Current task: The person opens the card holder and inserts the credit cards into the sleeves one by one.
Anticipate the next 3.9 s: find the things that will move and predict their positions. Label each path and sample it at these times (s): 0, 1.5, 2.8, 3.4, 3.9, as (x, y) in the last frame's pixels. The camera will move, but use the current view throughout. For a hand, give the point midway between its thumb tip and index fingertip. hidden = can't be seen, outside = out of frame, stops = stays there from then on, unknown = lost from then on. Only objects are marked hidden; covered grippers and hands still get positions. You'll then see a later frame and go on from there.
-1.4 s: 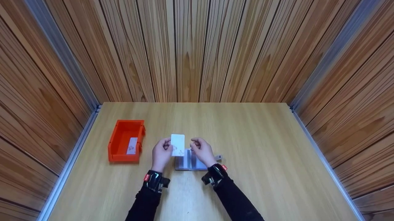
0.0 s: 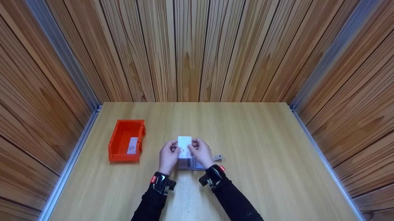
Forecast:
white credit card with a small drawing: (185, 147) (198, 148) (198, 152) (197, 154) (195, 157)
left hand: (182, 145) (178, 151) (179, 159) stops
right hand: (192, 144) (207, 146) (206, 150) (204, 152) (203, 154)

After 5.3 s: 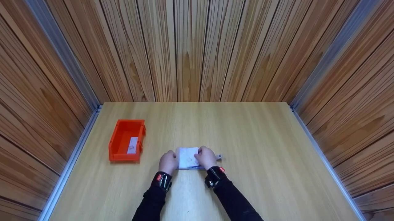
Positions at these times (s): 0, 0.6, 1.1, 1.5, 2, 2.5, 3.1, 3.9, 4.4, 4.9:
right hand: (200, 155) (198, 155) (196, 155) (195, 156) (195, 157) (195, 158) (195, 157) (208, 150) (211, 153) (212, 153)

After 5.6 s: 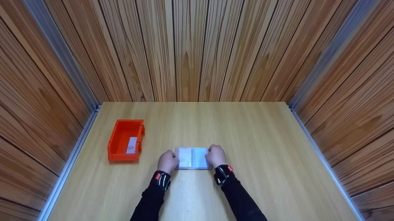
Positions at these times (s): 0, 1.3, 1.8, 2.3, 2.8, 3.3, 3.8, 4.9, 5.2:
left hand: (179, 160) (155, 137) (141, 134) (131, 138) (133, 144) (133, 146) stops

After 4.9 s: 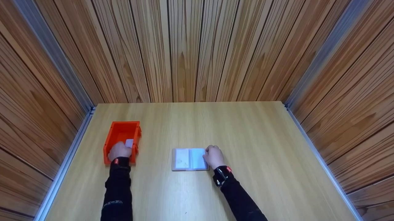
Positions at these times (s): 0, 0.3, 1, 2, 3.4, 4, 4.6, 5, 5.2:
white credit card with a small drawing: (129, 144) (128, 144) (129, 145) (129, 144) (125, 127) (140, 127) (162, 138) (172, 146) (176, 149)
left hand: (130, 150) (129, 150) (128, 148) (128, 145) (122, 128) (136, 129) (158, 139) (168, 147) (173, 150)

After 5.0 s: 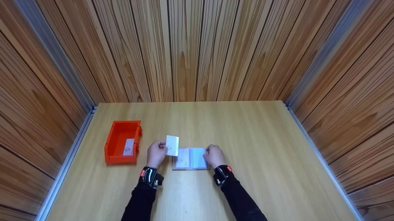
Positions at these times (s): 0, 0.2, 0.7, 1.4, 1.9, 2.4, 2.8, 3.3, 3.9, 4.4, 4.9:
white credit card with a small drawing: (172, 145) (176, 148) (182, 153) (185, 154) (186, 155) (187, 157) (187, 157) (187, 157) (188, 158) (189, 157) (191, 157)
left hand: (169, 146) (174, 149) (179, 154) (182, 155) (183, 156) (184, 158) (184, 158) (184, 158) (185, 158) (186, 158) (189, 158)

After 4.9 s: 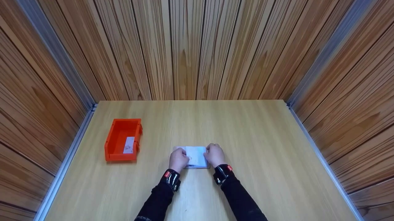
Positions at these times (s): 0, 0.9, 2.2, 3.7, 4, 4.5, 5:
left hand: (189, 157) (193, 157) (191, 154) (176, 155) stops

